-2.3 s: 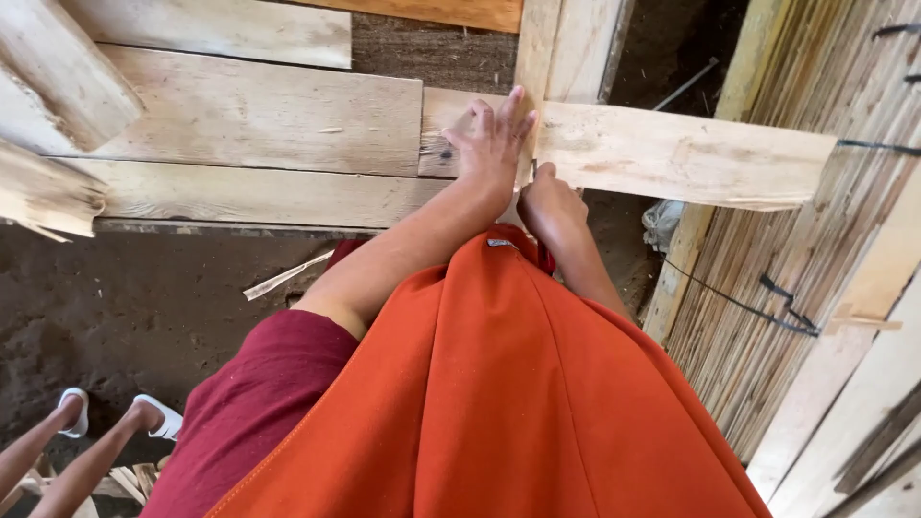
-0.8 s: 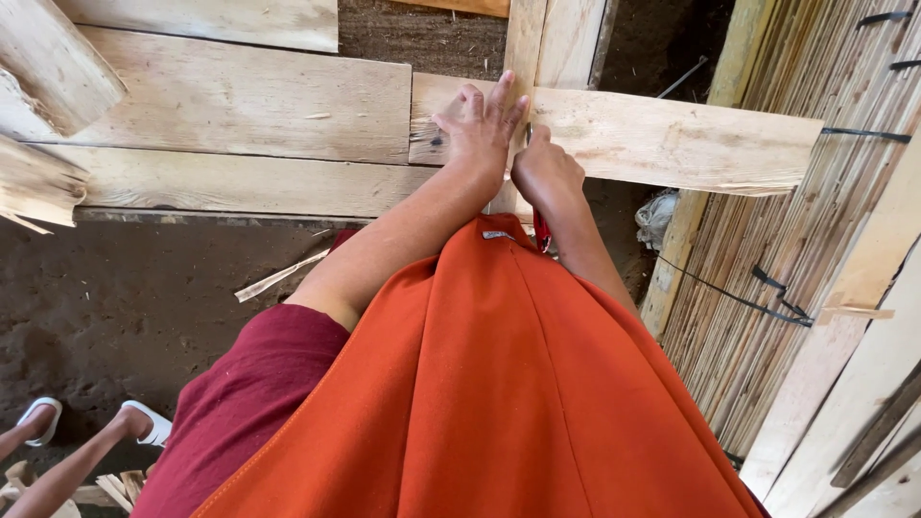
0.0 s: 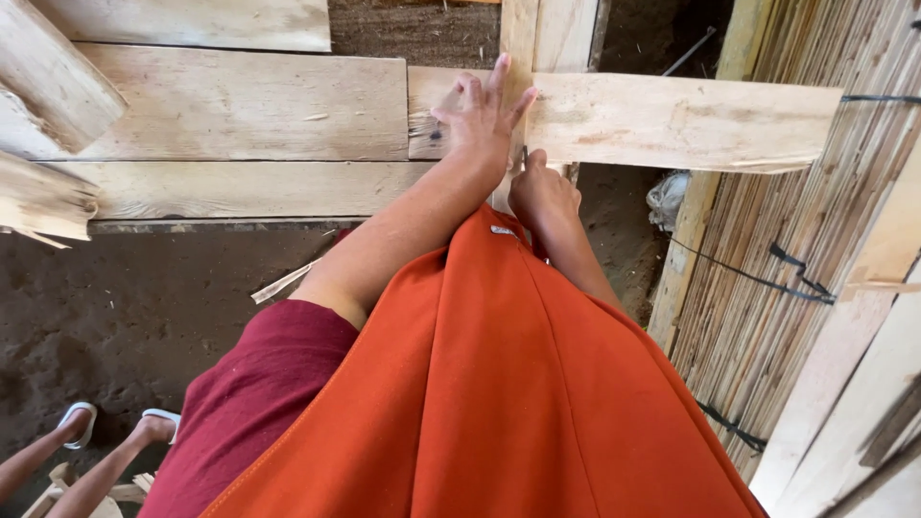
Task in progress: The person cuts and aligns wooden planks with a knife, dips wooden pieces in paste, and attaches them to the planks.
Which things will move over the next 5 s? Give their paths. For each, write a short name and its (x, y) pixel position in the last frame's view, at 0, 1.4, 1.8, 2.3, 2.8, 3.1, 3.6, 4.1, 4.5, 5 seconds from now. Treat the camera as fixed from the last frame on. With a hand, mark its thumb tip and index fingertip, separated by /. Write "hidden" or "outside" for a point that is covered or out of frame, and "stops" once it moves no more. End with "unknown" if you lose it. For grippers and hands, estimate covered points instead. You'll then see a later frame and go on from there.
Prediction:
red utility knife: (527, 165) (575, 193) (597, 186) (554, 144) (534, 105) (530, 107) (532, 138) (533, 167) (585, 183) (613, 173)
wide pale veneer plank: (682, 122) (691, 138) (701, 121) (685, 122) (685, 122) (685, 122) (685, 122) (685, 122) (689, 116) (734, 46)
narrow wooden guide strip: (517, 58) (515, 81) (516, 74) (518, 77) (517, 69) (516, 64) (517, 62) (519, 71) (522, 70) (517, 88)
left hand: (498, 174)/(534, 89) (505, 165)/(516, 85) (504, 165)/(516, 83) (505, 171)/(531, 86) (504, 170)/(528, 64) (502, 172)/(535, 73) (490, 128)/(534, 82) (499, 165)/(537, 79) (502, 162)/(541, 76) (496, 152)/(524, 72)
right hand: (534, 176)/(530, 176) (564, 164)/(559, 178) (617, 147)/(622, 157) (544, 148)/(545, 150) (524, 114)/(532, 118) (524, 114)/(531, 115) (532, 157)/(529, 150) (538, 174)/(540, 177) (612, 142)/(600, 144) (649, 134)/(633, 123)

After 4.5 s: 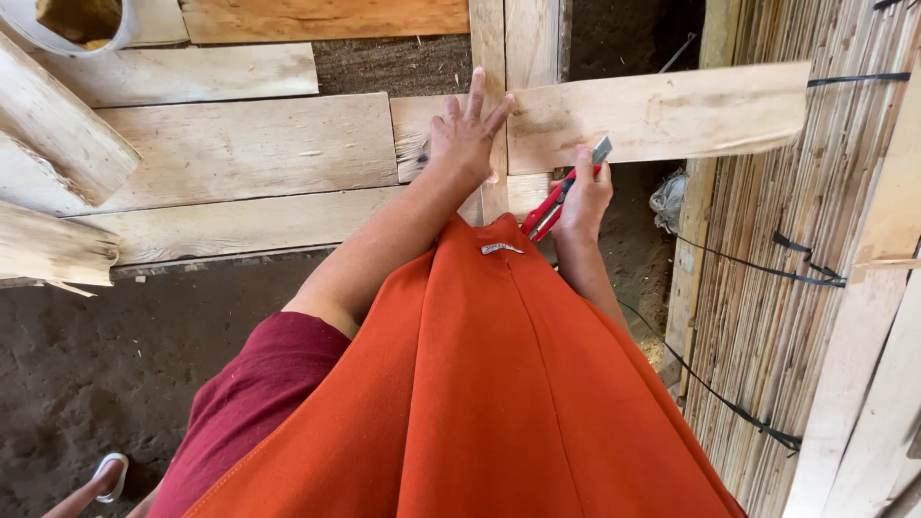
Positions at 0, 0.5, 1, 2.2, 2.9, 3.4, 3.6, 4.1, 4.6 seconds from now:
red utility knife: (566, 190) (585, 175) (518, 155) (516, 86) outside (457, 10) (433, 21) (393, 77) (383, 107)
wide pale veneer plank: (656, 117) (680, 47) outside (350, 18) outside outside outside outside outside
narrow wooden guide strip: (489, 92) (486, 108) (468, 154) outside outside outside stops
left hand: (485, 179)/(512, 96) (479, 170)/(496, 94) (399, 85)/(418, 75) (385, 133)/(377, 114) (312, 63)/outside (292, 8)/outside (280, 10)/outside (252, 40)/outside (338, 121)/(286, 69)
right hand: (585, 148)/(576, 152) (612, 136)/(598, 127) (514, 108)/(505, 102) (492, 88)/(523, 58) outside outside outside (378, 88)/(380, 82) (366, 122)/(365, 96)

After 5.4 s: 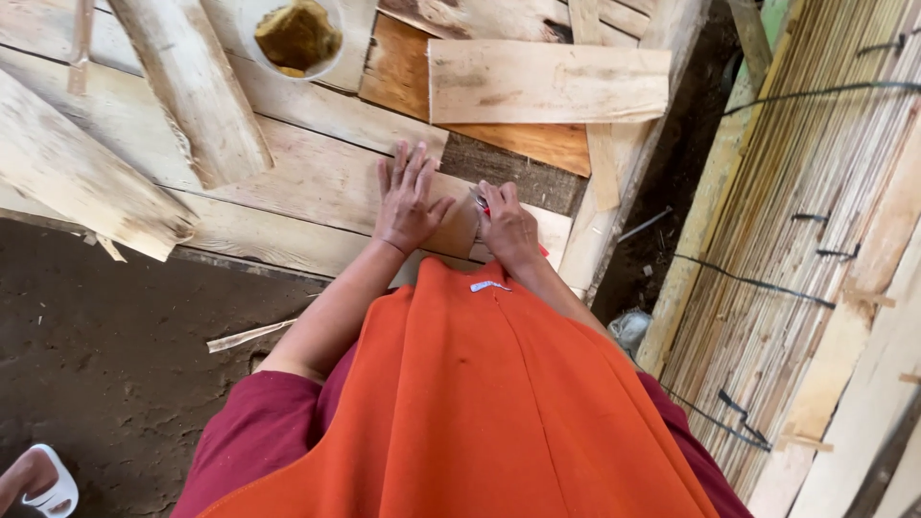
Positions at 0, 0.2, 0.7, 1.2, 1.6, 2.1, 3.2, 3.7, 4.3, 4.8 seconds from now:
red utility knife: (485, 210) (485, 209) (539, 167) (601, 141) (612, 154) (548, 219) (526, 268) (556, 279) (584, 254) (613, 205)
left hand: (454, 202)/(433, 159) (455, 202)/(435, 159) (449, 162)/(445, 139) (438, 117)/(446, 73) (449, 146)/(468, 116) (499, 252)/(492, 187) (495, 250)/(486, 193) (504, 258)/(493, 199) (546, 268)/(551, 227) (598, 230)/(607, 201)
right hand: (478, 211)/(483, 186) (477, 212)/(481, 188) (526, 164)/(527, 153) (580, 145)/(586, 136) (606, 139)/(603, 143) (531, 242)/(542, 208) (526, 276)/(531, 247) (548, 285)/(561, 253) (581, 265)/(585, 239) (618, 219)/(611, 200)

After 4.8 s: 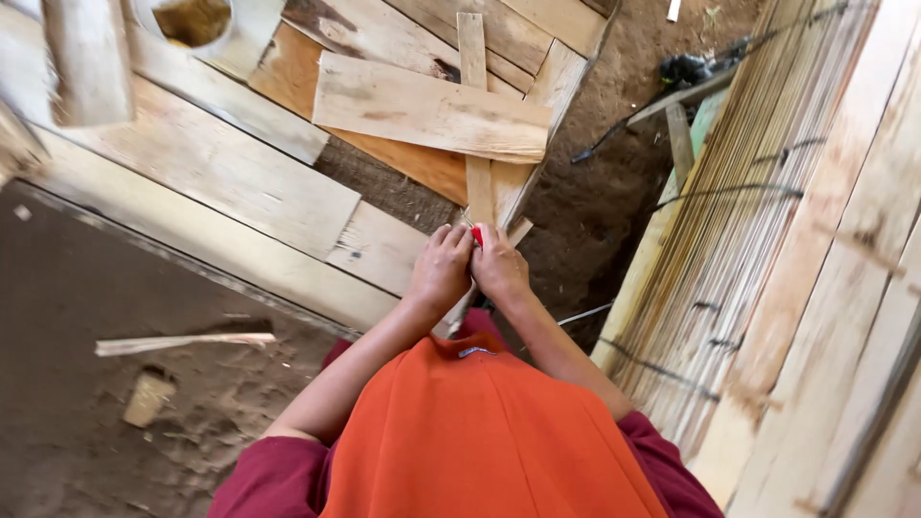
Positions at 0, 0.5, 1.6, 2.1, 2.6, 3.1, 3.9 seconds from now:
red utility knife: (476, 236) (556, 90) outside (387, 39) (219, 253) (294, 205) (404, 183)
small whitish veneer strip: hidden hidden hidden outside (197, 167) (235, 188) (359, 168)
left hand: (463, 261)/(473, 233) (550, 140)/(559, 111) outside (437, 18)/outside (234, 187)/(222, 176) (253, 204)/(273, 208) (297, 198)/(301, 185)
right hand: (478, 250)/(477, 233) (542, 95)/(549, 92) outside (394, 6)/(353, 16) (207, 237)/(182, 243) (279, 237)/(279, 179) (385, 218)/(405, 180)

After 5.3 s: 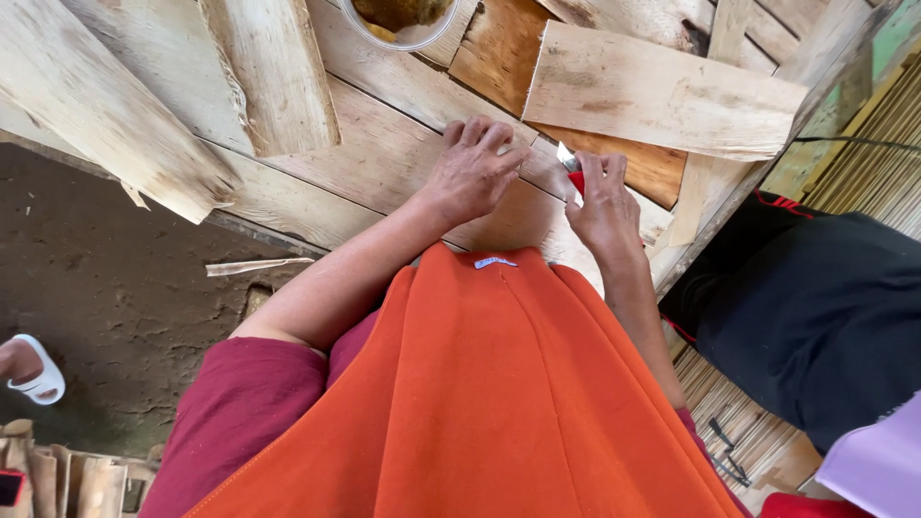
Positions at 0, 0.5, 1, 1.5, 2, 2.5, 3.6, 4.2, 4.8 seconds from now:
red utility knife: (578, 181) (578, 188) (581, 193) (579, 189) (578, 188) (562, 183) (224, 50) (283, 20) (196, 103)
small whitish veneer strip: (599, 184) (603, 187) (602, 186) (601, 185) (600, 183) (592, 194) (575, 190) stops
long curved veneer with dark edge: hidden hidden hidden hidden hidden hidden outside outside (68, 20)
long veneer with splintered end: (94, 101) (94, 101) (94, 101) (94, 101) (94, 101) (94, 101) (29, 15) outside outside
left hand: (513, 177)/(521, 159) (520, 174)/(526, 154) (519, 174)/(530, 152) (519, 173)/(533, 150) (518, 168)/(533, 148) (495, 165)/(510, 143) (115, 104)/outside outside (58, 52)/outside
right hand: (573, 204)/(579, 161) (573, 207)/(579, 158) (578, 209)/(583, 156) (576, 209)/(581, 156) (575, 208)/(581, 154) (558, 190)/(558, 160) (206, 60)/(206, 22) (249, 39)/(272, 13) (152, 118)/(182, 92)

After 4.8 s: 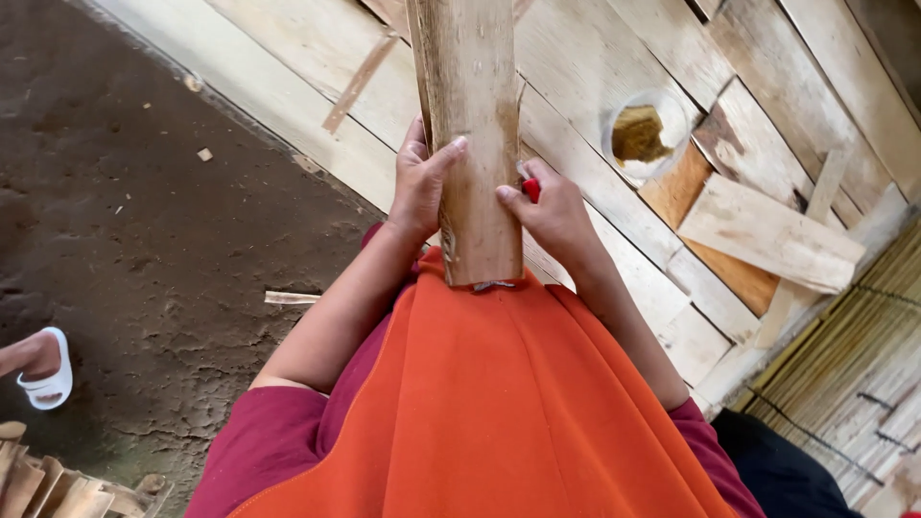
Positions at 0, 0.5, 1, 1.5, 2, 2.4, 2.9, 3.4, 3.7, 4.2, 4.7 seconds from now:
red utility knife: (531, 189) (653, 216) (725, 205) (726, 191) (794, 188) (677, 246) (765, 204) (833, 160) outside outside (881, 26)
wide pale veneer plank: (770, 233) (770, 233) (770, 233) (780, 240) (851, 180) (695, 111) (700, 129) (871, 51) outside outside outside
long curved veneer with dark edge: (475, 122) (561, 148) (673, 147) (675, 133) (697, 137) (664, 60) (657, 291) outside outside hidden hidden
long veneer with splintered end: (423, 79) (510, 101) (621, 105) (618, 87) (638, 94) (620, 69) (656, 61) outside hidden hidden hidden
left hand: (463, 140)/(440, 102) (549, 164)/(534, 125) (650, 182)/(641, 139) (660, 165)/(647, 128) (680, 163)/(667, 124) (639, 131)/(626, 109) (699, 168)/(675, 100) (835, 26)/(850, 45) outside outside outside
right hand: (498, 193)/(514, 178) (637, 197)/(635, 192) (721, 217)/(731, 181) (714, 207)/(726, 178) (773, 188)/(783, 177) (634, 261)/(628, 263) (745, 186)/(753, 152) (826, 126)/(825, 142) outside outside (874, 11)/(866, 3)

